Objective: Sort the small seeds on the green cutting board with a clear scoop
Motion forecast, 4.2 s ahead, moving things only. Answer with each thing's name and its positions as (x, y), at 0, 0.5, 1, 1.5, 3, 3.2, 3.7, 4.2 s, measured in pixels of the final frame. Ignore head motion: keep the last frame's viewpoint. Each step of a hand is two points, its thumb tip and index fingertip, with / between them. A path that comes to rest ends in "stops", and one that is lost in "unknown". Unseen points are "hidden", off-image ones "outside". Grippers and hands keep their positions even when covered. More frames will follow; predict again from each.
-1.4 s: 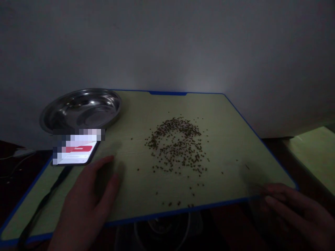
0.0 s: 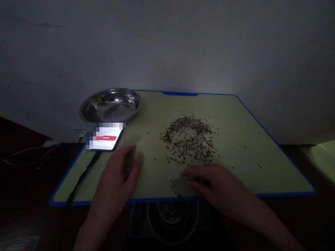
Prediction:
clear plastic scoop: (184, 185) (175, 175) (239, 172) (234, 175) (204, 185) (198, 186) (191, 190) (195, 163)
right hand: (191, 181)/(181, 180) (180, 171)/(171, 168) (241, 163)/(234, 160) (235, 165)/(228, 163) (212, 182)/(200, 178) (208, 181)/(197, 179) (200, 185)/(188, 182) (202, 158)/(195, 156)

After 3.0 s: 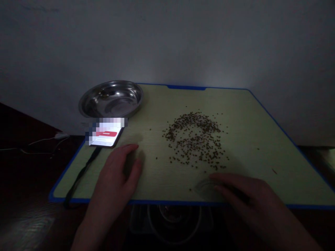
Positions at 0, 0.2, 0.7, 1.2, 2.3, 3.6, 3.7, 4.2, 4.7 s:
clear plastic scoop: (208, 189) (201, 189) (193, 193) (199, 164) (249, 144) (225, 190) (229, 189) (207, 190) (196, 190)
left hand: (139, 159)/(138, 148) (139, 159)/(138, 147) (139, 160)/(138, 148) (139, 160)/(138, 149) (142, 158)/(139, 151) (141, 160)/(141, 153) stops
right hand: (217, 186)/(204, 181) (213, 186)/(201, 181) (204, 190)/(191, 185) (207, 159)/(199, 156) (247, 136)/(245, 136) (230, 183)/(220, 178) (233, 185)/(223, 178) (214, 185)/(203, 180) (206, 187)/(194, 181)

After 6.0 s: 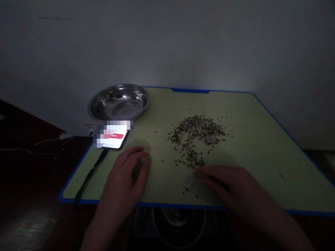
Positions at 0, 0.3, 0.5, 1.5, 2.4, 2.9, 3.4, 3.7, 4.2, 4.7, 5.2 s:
clear plastic scoop: (198, 184) (192, 195) (199, 195) (221, 178) (202, 185) (179, 172) (194, 191) (188, 177) (177, 193) (211, 186) (208, 179)
right hand: (206, 179)/(195, 174) (199, 190)/(188, 187) (206, 193)/(195, 192) (227, 172)/(216, 167) (210, 179)/(198, 173) (183, 164)/(176, 164) (207, 186)/(196, 182) (200, 171)/(191, 168) (179, 184)/(173, 185) (217, 180)/(206, 176) (215, 174)/(205, 170)

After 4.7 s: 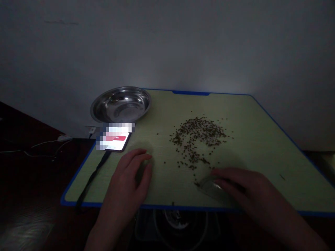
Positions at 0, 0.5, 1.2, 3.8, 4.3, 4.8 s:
clear plastic scoop: (214, 188) (211, 181) (186, 178) (221, 156) (206, 163) (217, 183)
right hand: (220, 182)/(209, 178) (218, 175)/(208, 172) (193, 170)/(184, 167) (230, 151)/(223, 149) (214, 157)/(206, 155) (226, 177)/(214, 176)

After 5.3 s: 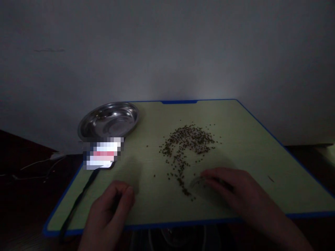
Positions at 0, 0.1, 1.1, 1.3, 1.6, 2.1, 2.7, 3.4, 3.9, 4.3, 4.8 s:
clear plastic scoop: (201, 187) (207, 186) (207, 194) (204, 197) (199, 200) (189, 210) (192, 194) (195, 198) (195, 196) (184, 202) (179, 213)
right hand: (210, 178)/(200, 177) (212, 179)/(203, 177) (216, 187)/(204, 184) (213, 189)/(202, 187) (208, 192)/(197, 190) (196, 200)/(186, 203) (199, 185)/(188, 183) (201, 188)/(191, 187) (201, 187)/(191, 185) (194, 191)/(183, 189) (187, 201)/(177, 205)

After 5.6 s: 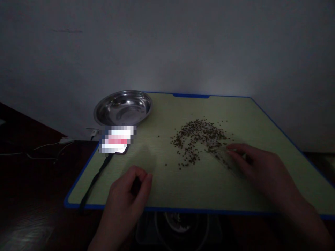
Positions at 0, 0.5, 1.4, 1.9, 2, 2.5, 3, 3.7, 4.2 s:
clear plastic scoop: (226, 156) (214, 151) (226, 181) (195, 191) (191, 194) (209, 179) (228, 195) (204, 180) (205, 162)
right hand: (230, 152)/(226, 149) (218, 145)/(216, 144) (232, 174)/(227, 174) (201, 181)/(196, 185) (196, 185)/(191, 190) (216, 171)/(207, 170) (230, 187)/(221, 184) (208, 171)/(201, 168) (211, 156)/(205, 154)

